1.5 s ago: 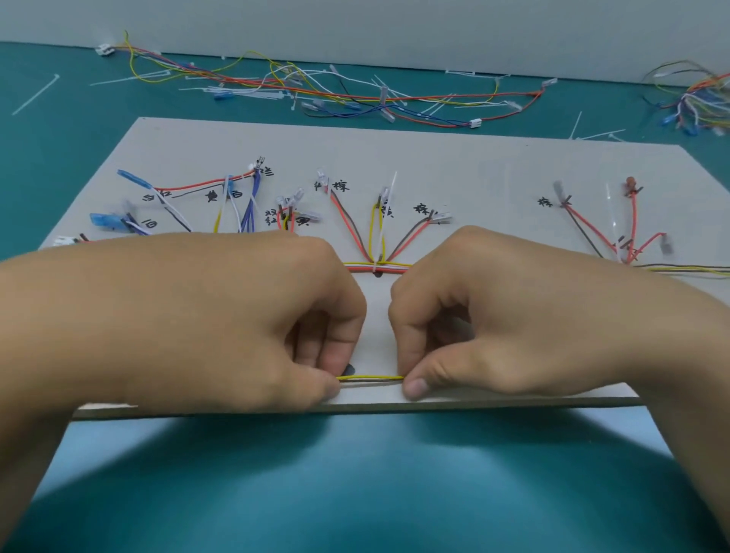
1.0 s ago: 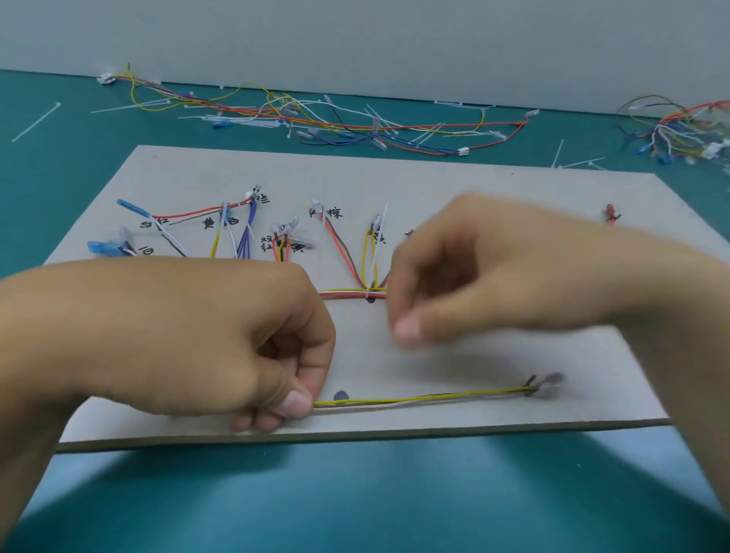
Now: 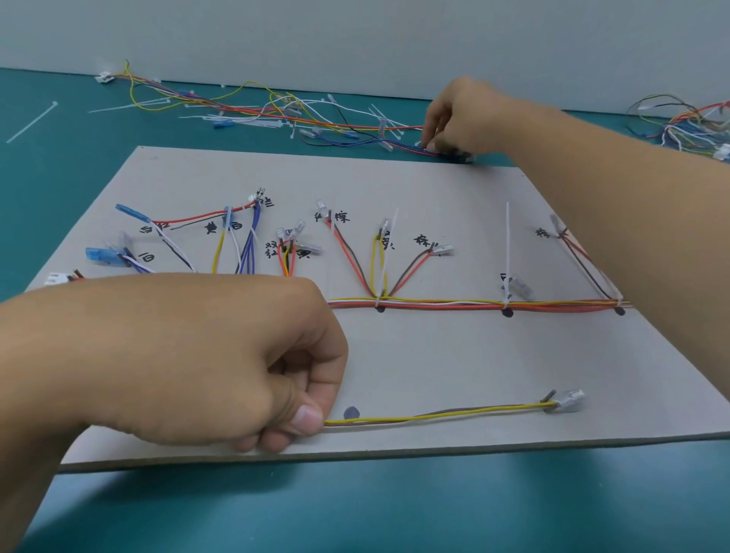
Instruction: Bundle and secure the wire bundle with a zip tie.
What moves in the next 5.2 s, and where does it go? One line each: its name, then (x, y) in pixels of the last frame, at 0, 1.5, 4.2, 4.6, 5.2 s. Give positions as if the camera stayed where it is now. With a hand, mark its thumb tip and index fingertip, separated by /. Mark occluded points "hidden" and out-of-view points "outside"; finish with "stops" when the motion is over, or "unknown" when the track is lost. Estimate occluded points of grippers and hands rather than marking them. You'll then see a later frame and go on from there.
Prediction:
multicolored wire harness: (380, 303) (352, 305) hidden hidden (350, 325)
white zip tie: hidden (381, 373) (354, 365) (361, 364) (367, 373)
right hand: (432, 153)/(426, 148) (381, 330)/(361, 307) (346, 339)/(336, 337) (348, 350)/(347, 331) (385, 393)/(365, 369)

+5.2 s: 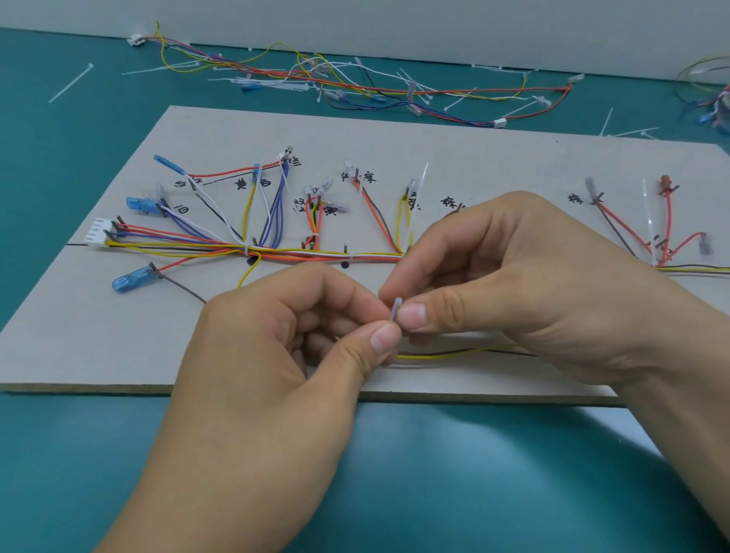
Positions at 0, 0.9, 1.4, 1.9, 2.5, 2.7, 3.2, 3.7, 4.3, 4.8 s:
multicolored wire harness: (382, 258) (390, 258) (391, 257) (387, 258) (376, 258) (389, 258) (404, 259) (382, 257) (403, 257) (385, 257)
white zip tie: (395, 311) (398, 320) (404, 328) (395, 321) (397, 313) (403, 308) (398, 358) (389, 317) stops
left hand: (407, 347)/(383, 349) (411, 344)/(397, 331) (395, 342)/(405, 319) (411, 334)/(355, 310) (413, 344)/(345, 312) (413, 361)/(350, 325) (404, 382)/(372, 346) (348, 384)/(358, 336) (327, 190)/(327, 183) (256, 170)/(249, 169)
right hand: (411, 333)/(392, 311) (408, 336)/(396, 321) (417, 326)/(396, 324) (418, 318)/(420, 294) (398, 292)/(429, 266) (409, 252)/(456, 221) (502, 172)/(536, 145) (399, 265)/(410, 266) (427, 251)/(419, 248) (394, 248)/(415, 251)

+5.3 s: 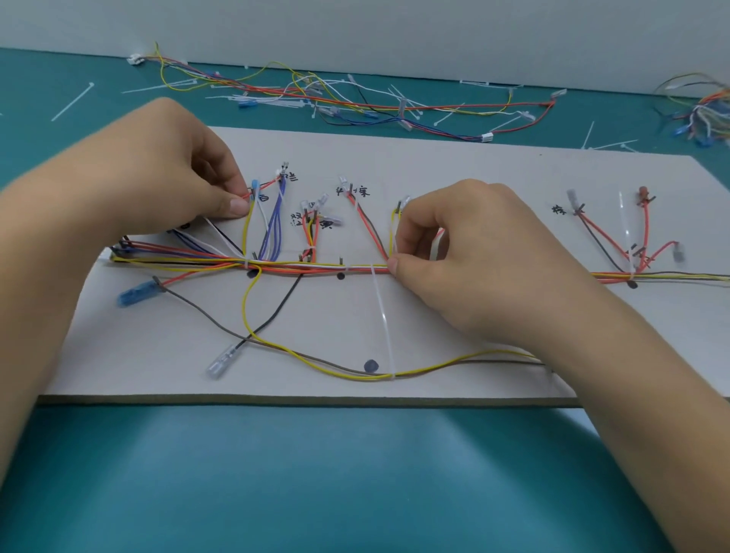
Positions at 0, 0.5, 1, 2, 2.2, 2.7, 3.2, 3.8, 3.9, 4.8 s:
multicolored wire harness: (382, 269) (433, 279) (431, 279) (359, 281) (364, 281) (373, 283) (375, 285) (383, 283) stops
left hand: (246, 207)/(249, 195) (276, 199)/(284, 194) (232, 212)/(258, 194) (267, 251)/(294, 230) (279, 238)/(293, 228) (241, 206)/(247, 202) (269, 194)/(287, 187) (291, 173)/(283, 182) (292, 155)/(284, 164) (274, 255)/(276, 249)
right hand: (400, 251)/(410, 261) (458, 259)/(449, 265) (455, 262)/(456, 272) (372, 242)/(362, 239) (378, 242)/(366, 240) (381, 239)/(369, 240) (380, 246)/(368, 244) (383, 240)/(369, 240) (384, 238)/(370, 237) (394, 240)/(366, 241)

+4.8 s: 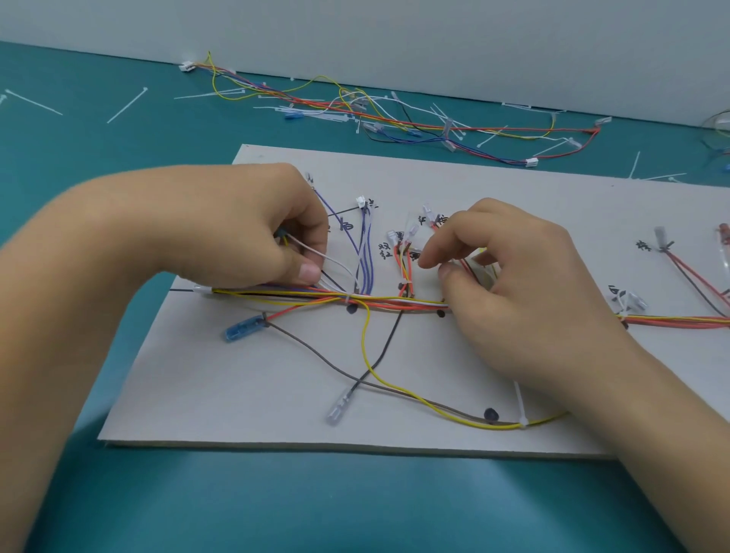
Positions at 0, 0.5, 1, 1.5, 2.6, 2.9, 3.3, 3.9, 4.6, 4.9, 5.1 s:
multicolored wire harness: (431, 306) (434, 306) (431, 306) (429, 306) (427, 306) (446, 306) (488, 309) (481, 308) (478, 308) (436, 304) (419, 301)
white zip tie: (520, 404) (520, 404) (520, 404) (520, 404) (527, 400) (520, 381) (516, 358) (511, 369) (518, 371) (515, 384) (513, 389)
left hand: (326, 274)/(328, 267) (351, 298)/(338, 281) (342, 308)/(324, 274) (330, 288)/(289, 285) (347, 286)/(340, 280) (354, 286)/(339, 278) (361, 275)/(356, 259) (369, 286)/(366, 289) (359, 276)/(347, 279) (365, 272)/(351, 280) (362, 276)/(354, 280)
right hand: (450, 268)/(420, 266) (451, 271)/(418, 270) (443, 272)/(420, 272) (442, 274)/(416, 272) (438, 275)/(415, 274) (447, 244)/(431, 230) (392, 185)/(354, 180) (368, 214)/(376, 197) (448, 253)/(402, 241) (436, 271)/(385, 278) (424, 274)/(395, 288)

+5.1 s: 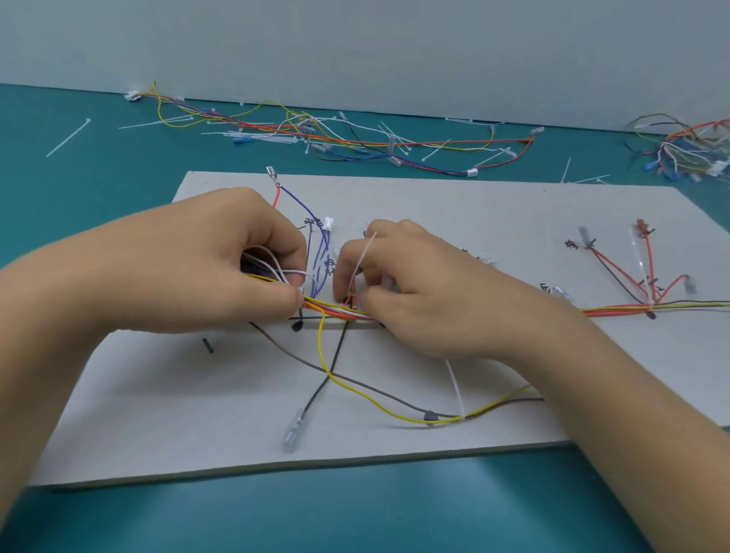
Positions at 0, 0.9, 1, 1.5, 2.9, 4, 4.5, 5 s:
multicolored wire harness: (359, 315) (382, 245) (383, 264) (421, 301) (416, 198) (419, 215) (373, 221) (340, 218)
white zip tie: (456, 390) (482, 377) (461, 364) (448, 367) (400, 432) (440, 435) (392, 438) (373, 346)
left hand: (296, 295)/(294, 299) (312, 234)/(303, 249) (312, 227)/(303, 242) (330, 310)/(295, 280) (335, 277)/(347, 270) (378, 294)/(370, 298) (324, 301)/(315, 288) (298, 295)/(291, 287)
right hand: (366, 288)/(339, 303) (381, 227)/(379, 246) (387, 231)/(369, 240) (446, 323)/(431, 266) (410, 231)/(386, 173) (476, 311)/(489, 303) (428, 310)/(441, 298) (464, 305)/(490, 294)

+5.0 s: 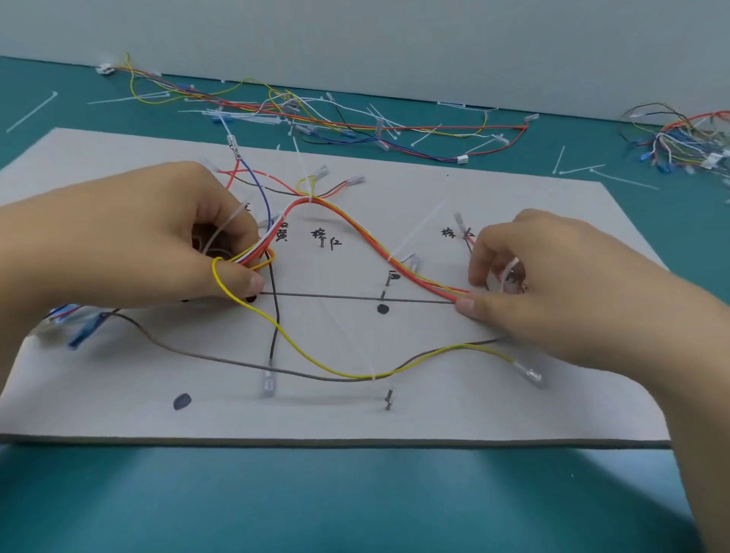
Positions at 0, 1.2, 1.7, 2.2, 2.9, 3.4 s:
multicolored wire harness: (315, 202) (348, 178) (481, 149) (642, 114) stops
left hand: (265, 284)/(262, 276) (331, 184)/(319, 221) (312, 184)/(340, 135) (290, 260)/(287, 254) (178, 239)/(179, 227) (258, 241)/(239, 246)
right hand: (446, 297)/(474, 285) (343, 307)/(370, 335) unknown

